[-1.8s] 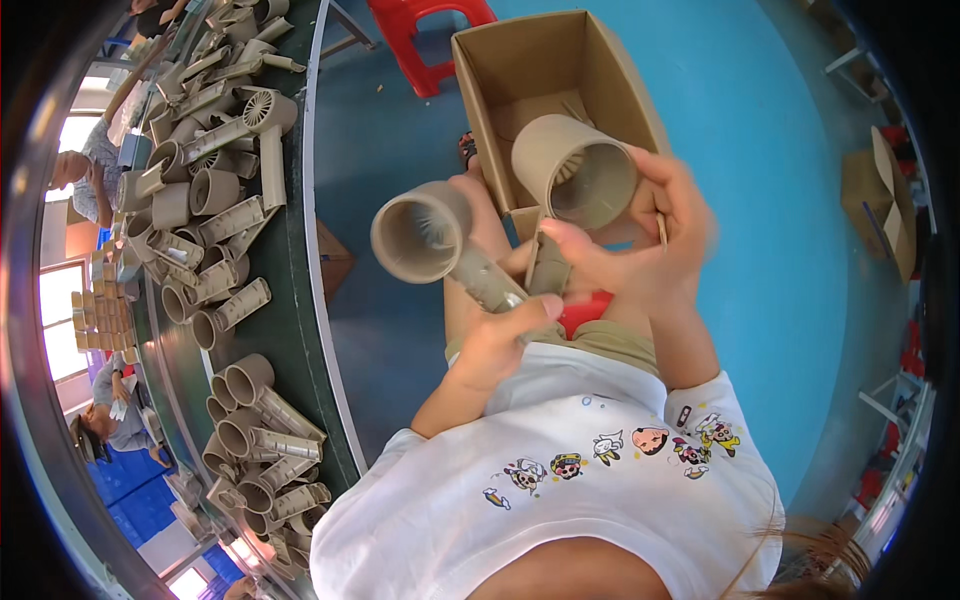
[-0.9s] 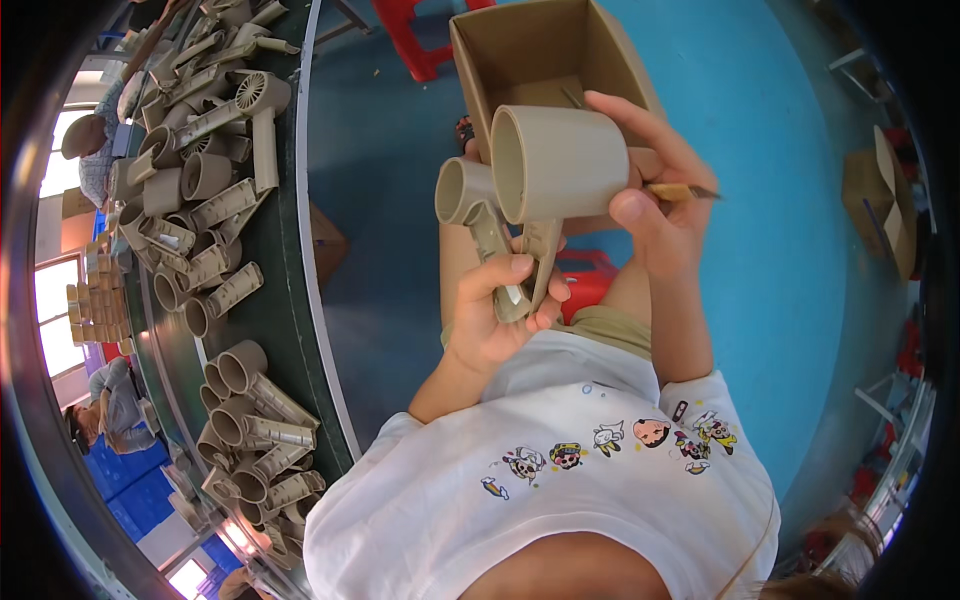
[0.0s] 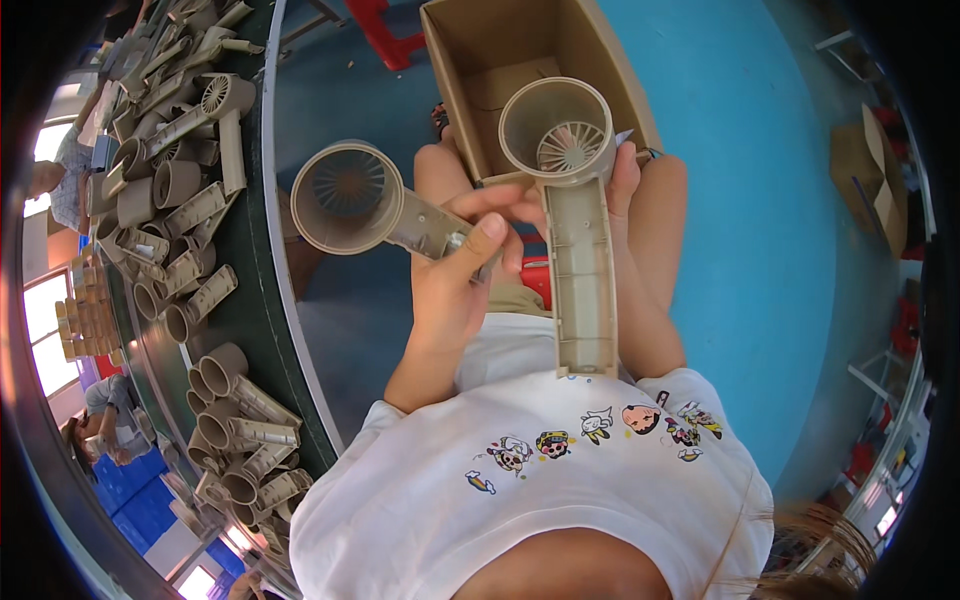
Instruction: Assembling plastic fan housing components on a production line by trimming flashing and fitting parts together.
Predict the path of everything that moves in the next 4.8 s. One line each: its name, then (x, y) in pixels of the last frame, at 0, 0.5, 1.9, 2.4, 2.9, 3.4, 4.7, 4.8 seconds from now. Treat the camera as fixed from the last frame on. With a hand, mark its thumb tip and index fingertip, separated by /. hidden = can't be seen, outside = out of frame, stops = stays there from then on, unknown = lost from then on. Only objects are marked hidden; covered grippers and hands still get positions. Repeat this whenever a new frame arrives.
beige plastic fan housing with white patch: (393, 214) (392, 208) (407, 234) (424, 197) (382, 255) (354, 292) (349, 318) (349, 318)
beige plastic fan housing: (570, 180) (510, 233) (520, 242) (517, 223) (528, 293) (522, 336) (529, 368) (529, 368)
small trimming knife with tan handle: (619, 142) (627, 248) (568, 254) (569, 252) (585, 256) (610, 331) (587, 350) (586, 351)
left hand: (497, 223)/(517, 188) (445, 228)/(489, 189) (509, 227)/(490, 236) (499, 201)/(491, 218) (489, 291)/(485, 260) (476, 344)/(460, 287) (478, 353)/(472, 314) (476, 350)/(473, 314)
right hand: (651, 148)/(557, 143) (514, 286)/(554, 169) (574, 209)/(556, 250) (576, 204)/(545, 241) (587, 265)/(548, 277) (637, 311)/(595, 314) (580, 352)/(579, 353) (580, 352)/(579, 353)

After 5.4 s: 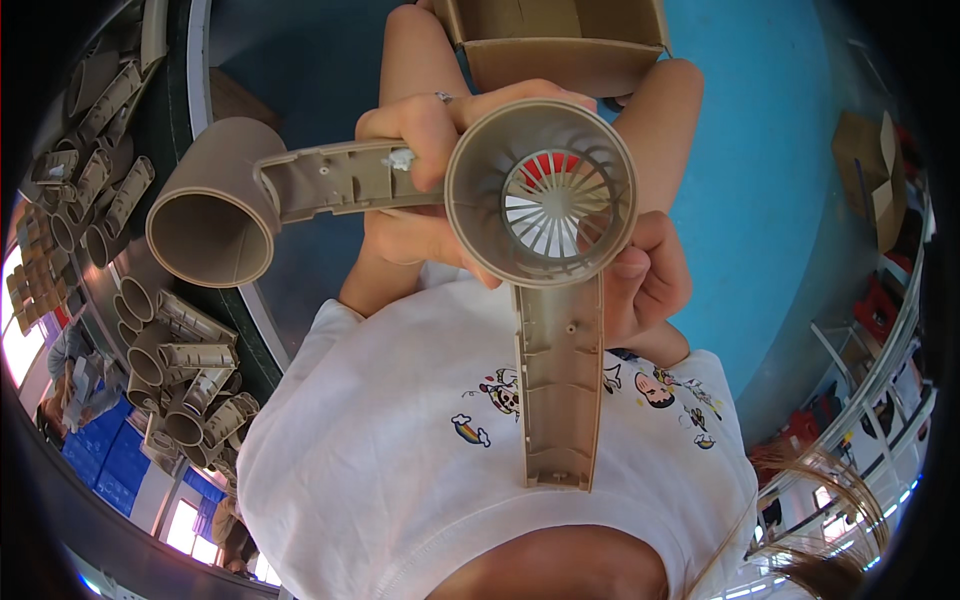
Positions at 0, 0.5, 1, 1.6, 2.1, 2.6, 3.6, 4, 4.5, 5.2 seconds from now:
beige plastic fan housing with white patch: (267, 187) (265, 189) (267, 193) (266, 198) (271, 187) (272, 187) (272, 189) (274, 187) (301, 169) (322, 166)
beige plastic fan housing: (552, 270) (551, 272) (548, 287) (550, 291) (550, 287) (549, 288) (548, 292) (548, 290) (550, 293) (564, 280)
left hand: (459, 230)/(468, 188) (446, 231)/(454, 178) (444, 251)/(461, 178) (493, 298)/(448, 192) (419, 247)/(454, 201) (419, 264)/(449, 188) (428, 248)/(452, 200) (427, 253)/(456, 200) (443, 264)/(488, 178) (492, 262)/(512, 187)
right hand: (618, 253)/(610, 253) (618, 252)/(608, 256) (614, 254)/(605, 264) (613, 254)/(608, 269) (618, 256)/(613, 273) (614, 254)/(614, 269) (636, 280)/(608, 261) (635, 277)/(605, 267) (620, 261)/(614, 270) (620, 252)/(619, 269)

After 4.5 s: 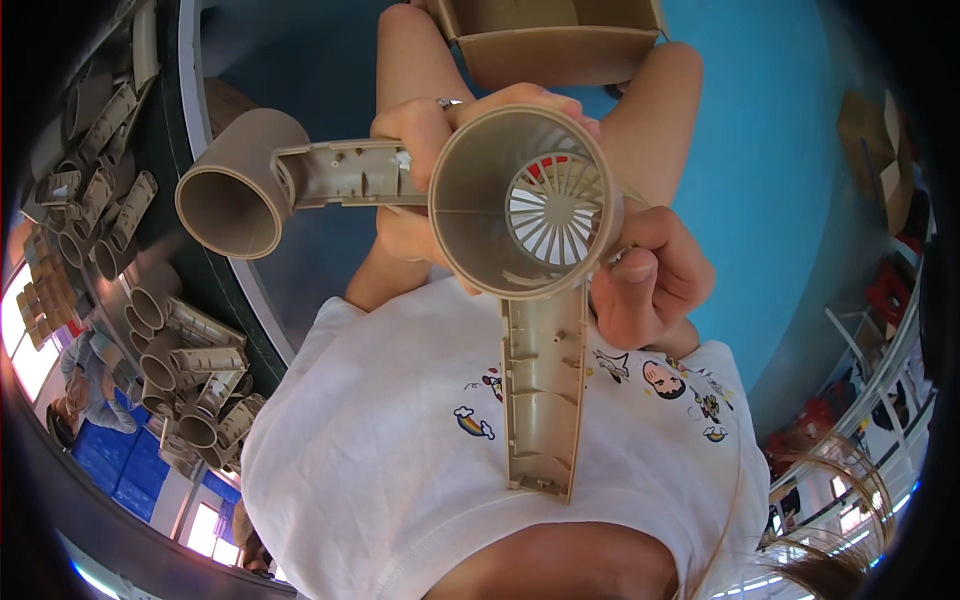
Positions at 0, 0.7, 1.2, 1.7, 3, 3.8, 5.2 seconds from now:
beige plastic fan housing with white patch: (285, 174) (306, 169) (317, 163) (318, 174) (323, 176) (325, 176) (344, 151)
beige plastic fan housing: (537, 282) (552, 269) (563, 236) (563, 251) (558, 254) (559, 258) (547, 255)
small trimming knife with tan handle: (617, 255) (621, 241) (627, 212) (628, 226) (622, 236) (621, 240) (650, 246)
left hand: (429, 258)/(468, 169) (479, 254)/(493, 176) (464, 239)/(469, 157) (462, 253)/(471, 162) (460, 266)/(472, 171) (457, 269)/(474, 171) (424, 266)/(481, 154)
right hand: (613, 247)/(609, 257) (614, 238)/(615, 256) (621, 212)/(616, 236) (619, 224)/(615, 249) (611, 232)/(616, 250) (610, 236)/(620, 256) (681, 260)/(659, 236)

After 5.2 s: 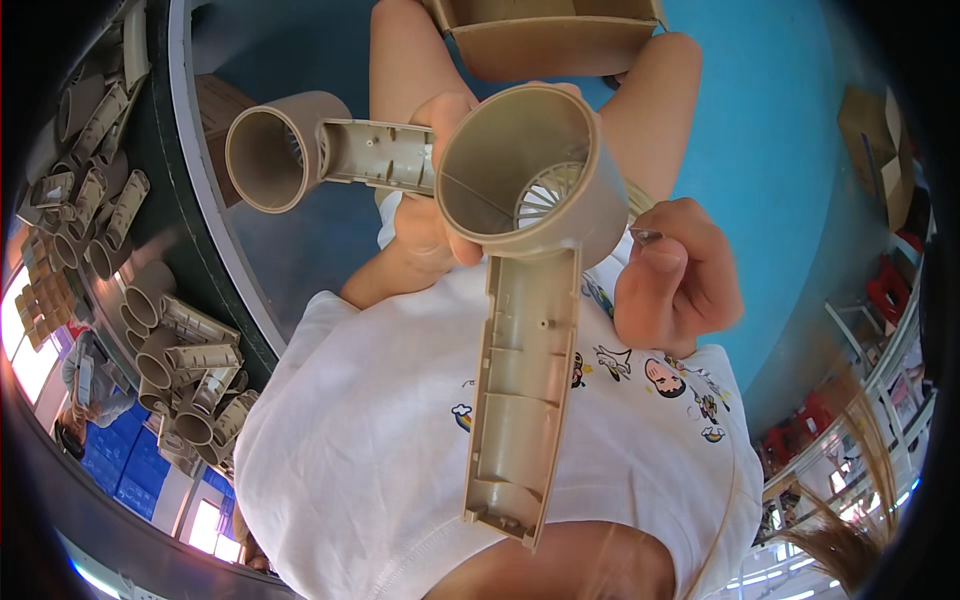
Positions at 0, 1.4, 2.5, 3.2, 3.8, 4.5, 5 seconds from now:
beige plastic fan housing with white patch: (322, 150) (298, 159) (299, 161) (320, 132) hidden hidden hidden
beige plastic fan housing: (535, 249) (508, 261) (521, 254) (529, 221) hidden hidden hidden
small trimming knife with tan handle: (643, 237) (641, 225) (660, 216) (678, 237) (617, 218) stops
left hand: (410, 264)/(462, 147) (439, 270)/(436, 182) (418, 280)/(462, 145) (422, 234)/(469, 111) unknown
right hand: (677, 251)/(654, 226) (666, 232)/(666, 200) (649, 244)/(657, 206) (731, 268)/(645, 126) (618, 232)/(638, 204) (612, 235)/(632, 220) (619, 236)/(640, 223)

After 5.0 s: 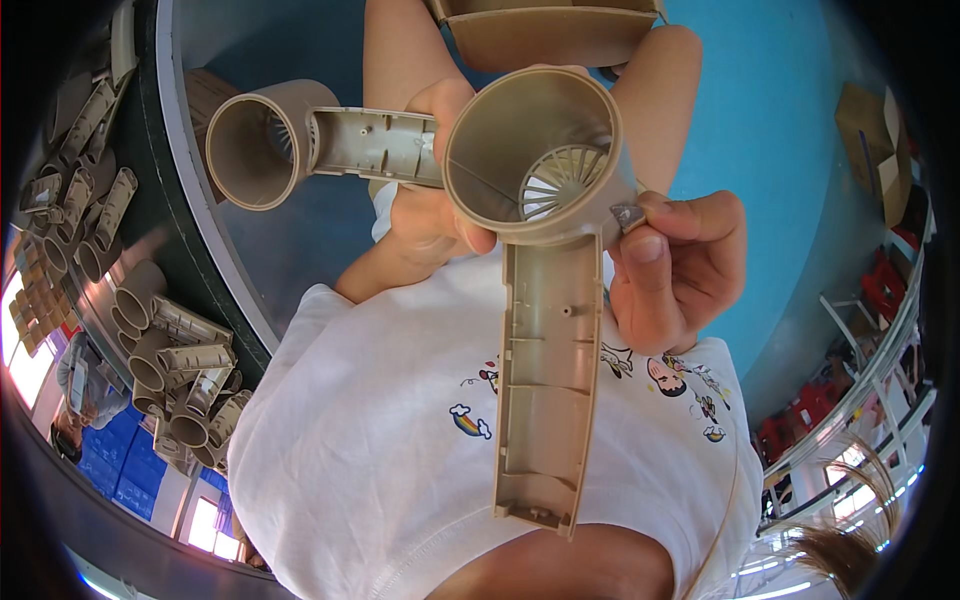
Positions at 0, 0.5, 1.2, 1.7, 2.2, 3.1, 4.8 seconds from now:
right hand: (631, 232)/(653, 218) (625, 228)/(653, 218) (621, 233)/(644, 227) (617, 239)/(641, 226) (612, 241)/(636, 229) (629, 242)/(654, 235) (624, 246)/(648, 243)

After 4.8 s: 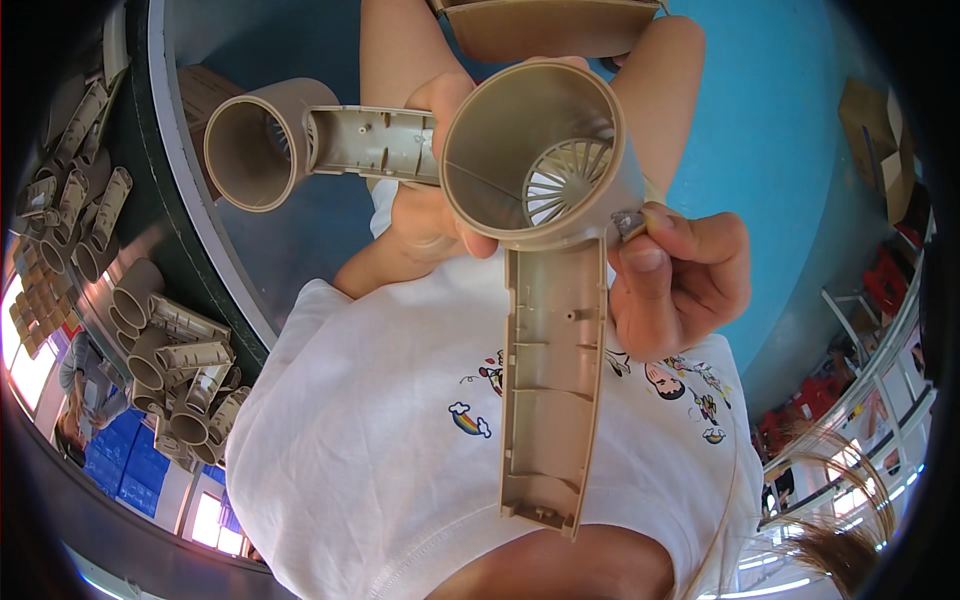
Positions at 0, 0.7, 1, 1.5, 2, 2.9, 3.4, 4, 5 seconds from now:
right hand: (628, 240)/(653, 237) (630, 236)/(651, 235) (648, 239)/(662, 233) (630, 242)/(653, 237) (638, 246)/(655, 237) (623, 247)/(650, 240) (622, 245)/(648, 237) (621, 240)/(642, 239) (640, 237)/(656, 240)

